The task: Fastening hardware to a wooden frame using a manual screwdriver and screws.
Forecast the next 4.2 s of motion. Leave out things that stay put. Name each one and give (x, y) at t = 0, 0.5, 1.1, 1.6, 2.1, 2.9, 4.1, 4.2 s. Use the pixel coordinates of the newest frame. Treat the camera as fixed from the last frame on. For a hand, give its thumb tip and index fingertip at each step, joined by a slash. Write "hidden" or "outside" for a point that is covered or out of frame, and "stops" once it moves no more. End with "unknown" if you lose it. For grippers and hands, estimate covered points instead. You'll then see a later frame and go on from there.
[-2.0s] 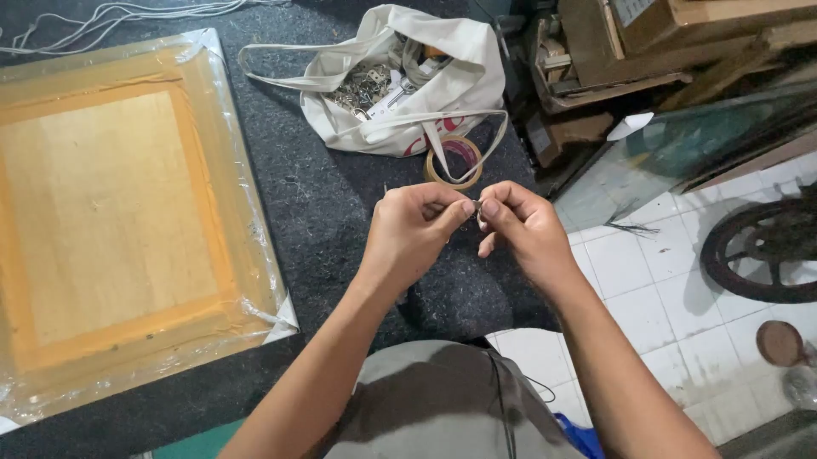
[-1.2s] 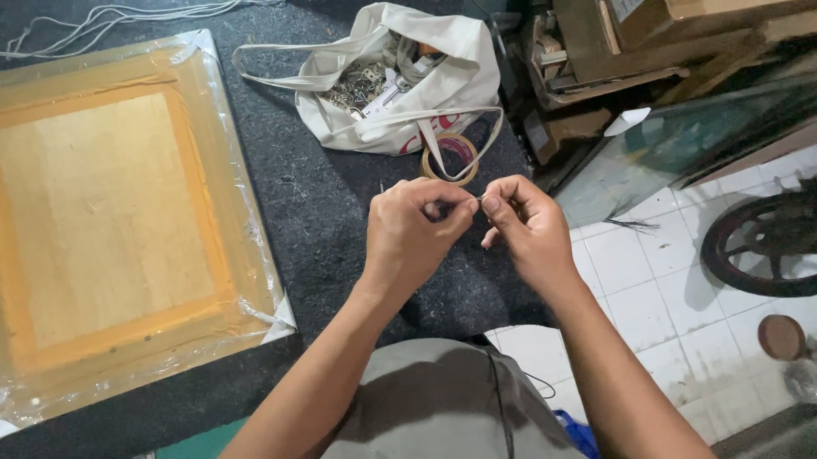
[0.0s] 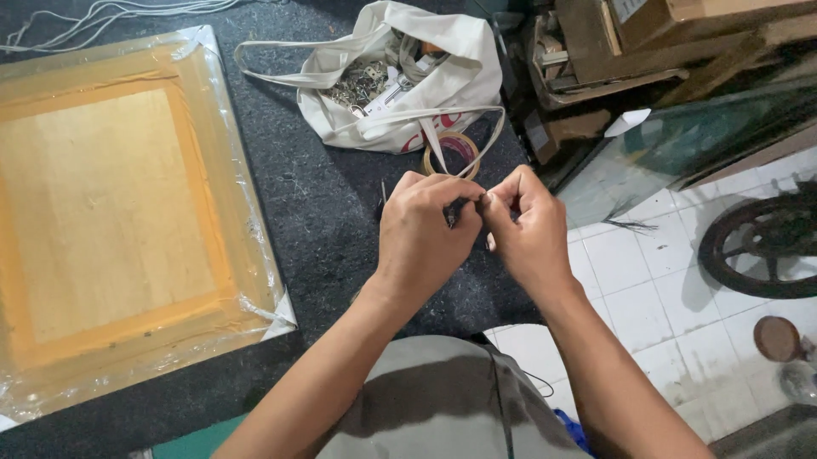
small metal D-ring hanger: (483, 200) (475, 185) (475, 191) (477, 190) (483, 184) (481, 192) (488, 201) (488, 200)
left hand: (467, 207)/(478, 194) (475, 197)/(471, 180) (472, 198)/(473, 180) (470, 194)/(477, 175) (469, 185)/(479, 175) (481, 199)/(478, 184) (473, 208)/(478, 168) (472, 209)/(470, 162)
right hand: (487, 194)/(492, 207) (481, 184)/(484, 203) (493, 182)/(485, 203) (481, 190)/(478, 191) (490, 187)/(482, 187) (487, 191)/(486, 192) (489, 198)/(488, 196) (490, 202)/(492, 196)

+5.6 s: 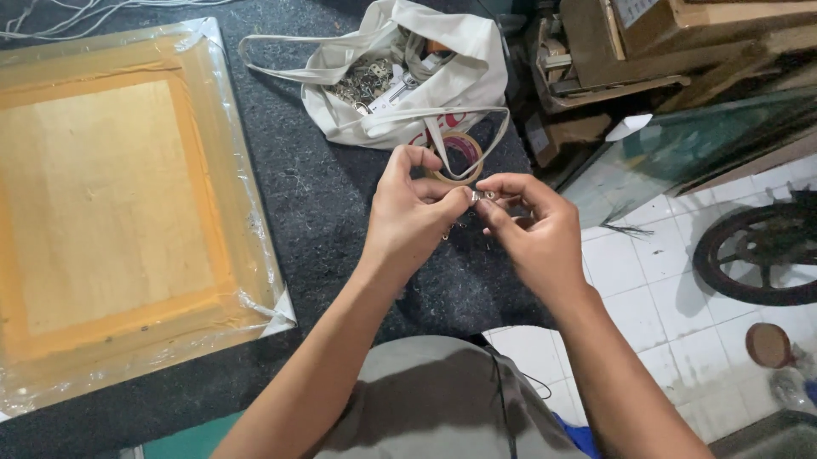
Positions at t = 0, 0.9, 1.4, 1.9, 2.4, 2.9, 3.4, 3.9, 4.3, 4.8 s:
left hand: (461, 192)/(438, 166) (469, 196)/(455, 170) (470, 194)/(460, 171) (470, 201)/(459, 173) (472, 201)/(460, 176) (476, 212)/(460, 185) (468, 199)/(443, 174) (470, 202)/(445, 173) (491, 209)/(448, 169) (471, 205)/(445, 169)
right hand: (479, 202)/(481, 188) (484, 206)/(495, 183) (494, 192)/(497, 200) (498, 194)/(503, 205) (498, 194)/(497, 204) (498, 197)/(502, 217) (502, 193)/(481, 193) (491, 195)/(484, 205) (496, 191)/(487, 201) (493, 194)/(490, 207)

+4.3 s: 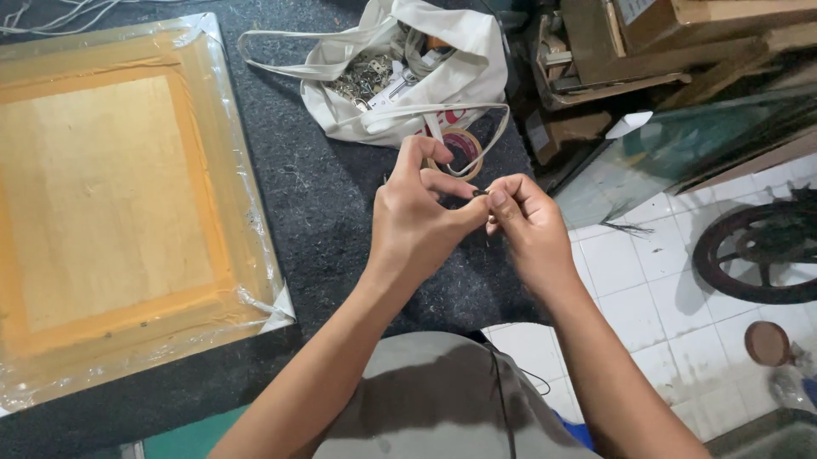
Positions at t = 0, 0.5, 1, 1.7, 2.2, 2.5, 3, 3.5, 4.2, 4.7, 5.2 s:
left hand: (491, 204)/(448, 164) (471, 200)/(445, 165) (471, 201)/(473, 196) (475, 188)/(476, 188) (486, 186)/(491, 186) (485, 189)/(491, 185) (483, 182)/(491, 178) (470, 180)/(475, 179) (481, 192)/(484, 177) (480, 185)/(490, 179) (475, 187)/(485, 184)
right hand: (496, 187)/(487, 196) (493, 190)/(490, 203) (501, 185)/(497, 201) (497, 185)/(493, 198) (497, 186)/(483, 198) (496, 189)/(483, 204) (495, 181)/(477, 196) (484, 193)/(494, 176) (494, 188)/(495, 186) (496, 187)/(498, 179) (498, 177)/(494, 184)

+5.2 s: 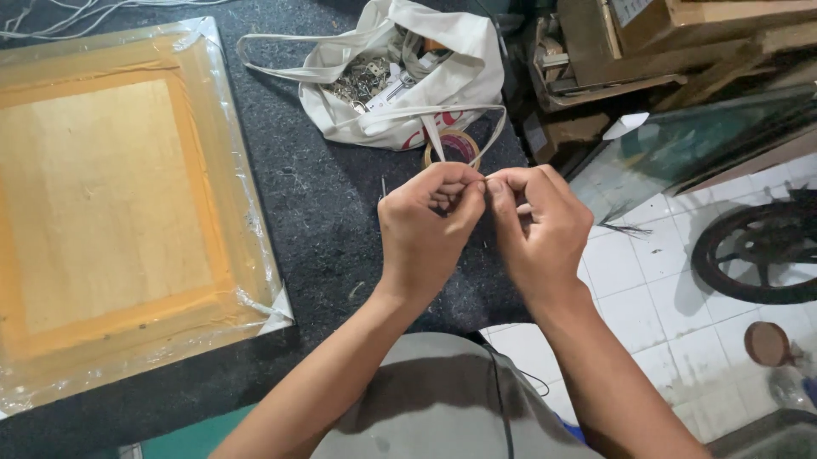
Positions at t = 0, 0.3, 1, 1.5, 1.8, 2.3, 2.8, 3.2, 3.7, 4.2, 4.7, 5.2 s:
small metal D-ring hanger: (485, 180) (480, 181) (475, 190) (456, 172) (408, 151) (338, 167) (335, 192) (340, 168) (339, 196) (339, 209) (344, 217) (342, 246)
white cloth tote bag of hardware: (401, 75) (401, 75) (401, 75) (401, 75) (401, 75) (408, 71) (407, 71) (407, 67) (410, 70) (411, 68) (411, 66) (409, 55)
left hand: (472, 186)/(482, 183) (466, 180)/(472, 176) (477, 199)/(474, 188) (455, 180)/(451, 169) (406, 157)/(403, 152) (337, 171)/(336, 167) (332, 194)/(332, 191) (338, 170)/(337, 167) (337, 199)/(336, 195) (337, 210)/(334, 207) (342, 219)/(339, 216) (339, 248)/(339, 244)
right hand: (495, 176)/(491, 183) (496, 172)/(479, 190) (485, 177)/(486, 197) (498, 152)/(475, 165) (479, 124)/(467, 128) (393, 72)/(367, 81) (395, 49)/(373, 51) (372, 43)/(361, 67) (378, 67)/(386, 61) (376, 69)/(370, 86) (359, 80)/(365, 77) (383, 62)/(387, 66)

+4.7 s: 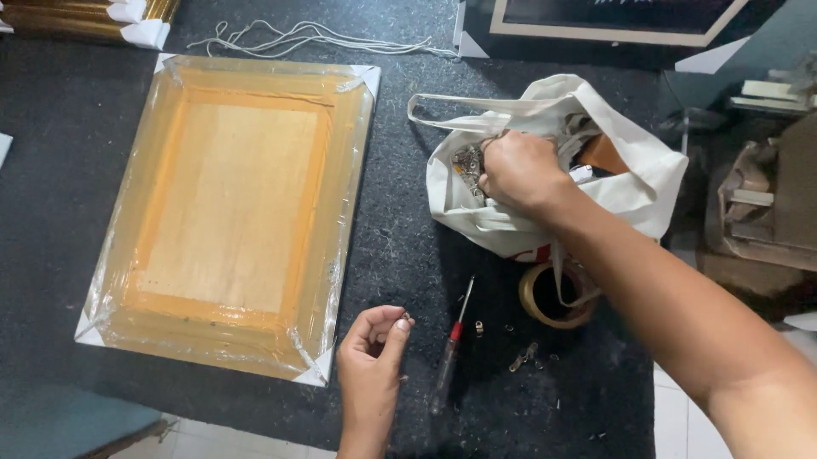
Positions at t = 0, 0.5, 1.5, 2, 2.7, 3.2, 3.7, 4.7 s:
small metal D-ring hanger: (407, 317) (394, 346) (401, 347) (379, 355) (385, 353) (382, 347) (383, 343) (379, 337)
left hand: (404, 320)/(404, 313) (389, 348)/(391, 341) (397, 351)/(398, 344) (375, 359)/(375, 351) (380, 356)/(383, 348) (378, 352)/(379, 342) (379, 346)/(380, 337) (376, 342)/(376, 333)
right hand: (488, 171)/(496, 167) (518, 172)/(521, 175) (497, 165)/(485, 158) (515, 136)/(533, 144) (529, 150)/(514, 155) (511, 155)/(514, 154) (523, 146)/(521, 144) (488, 160)/(492, 152)

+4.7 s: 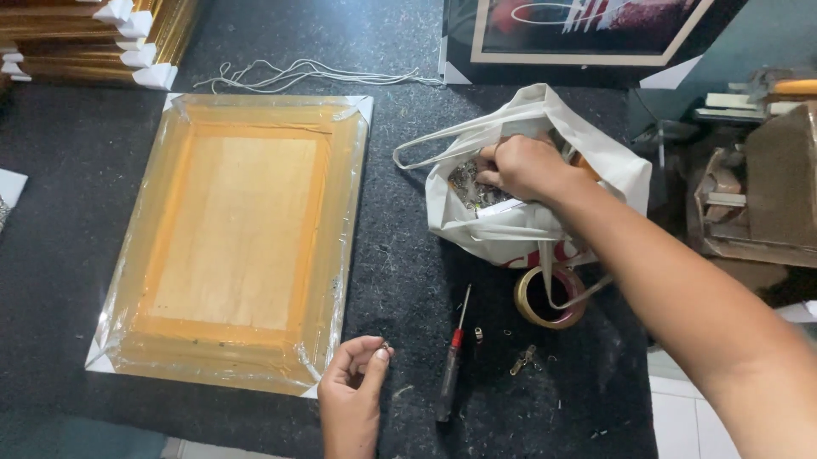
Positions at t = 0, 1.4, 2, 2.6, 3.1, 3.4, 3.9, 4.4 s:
small metal D-ring hanger: (386, 347) (399, 329) (405, 317) (409, 313) stops
left hand: (383, 351)/(383, 343) (394, 333)/(395, 325) (401, 319)/(402, 314) (405, 315)/(406, 308) stops
right hand: (478, 176)/(482, 169) (509, 166)/(508, 166) (521, 163)/(529, 155) (493, 178)/(486, 180) (479, 190)/(474, 184) (476, 187)/(455, 183) (478, 165)/(454, 154) (498, 143)/(489, 152)

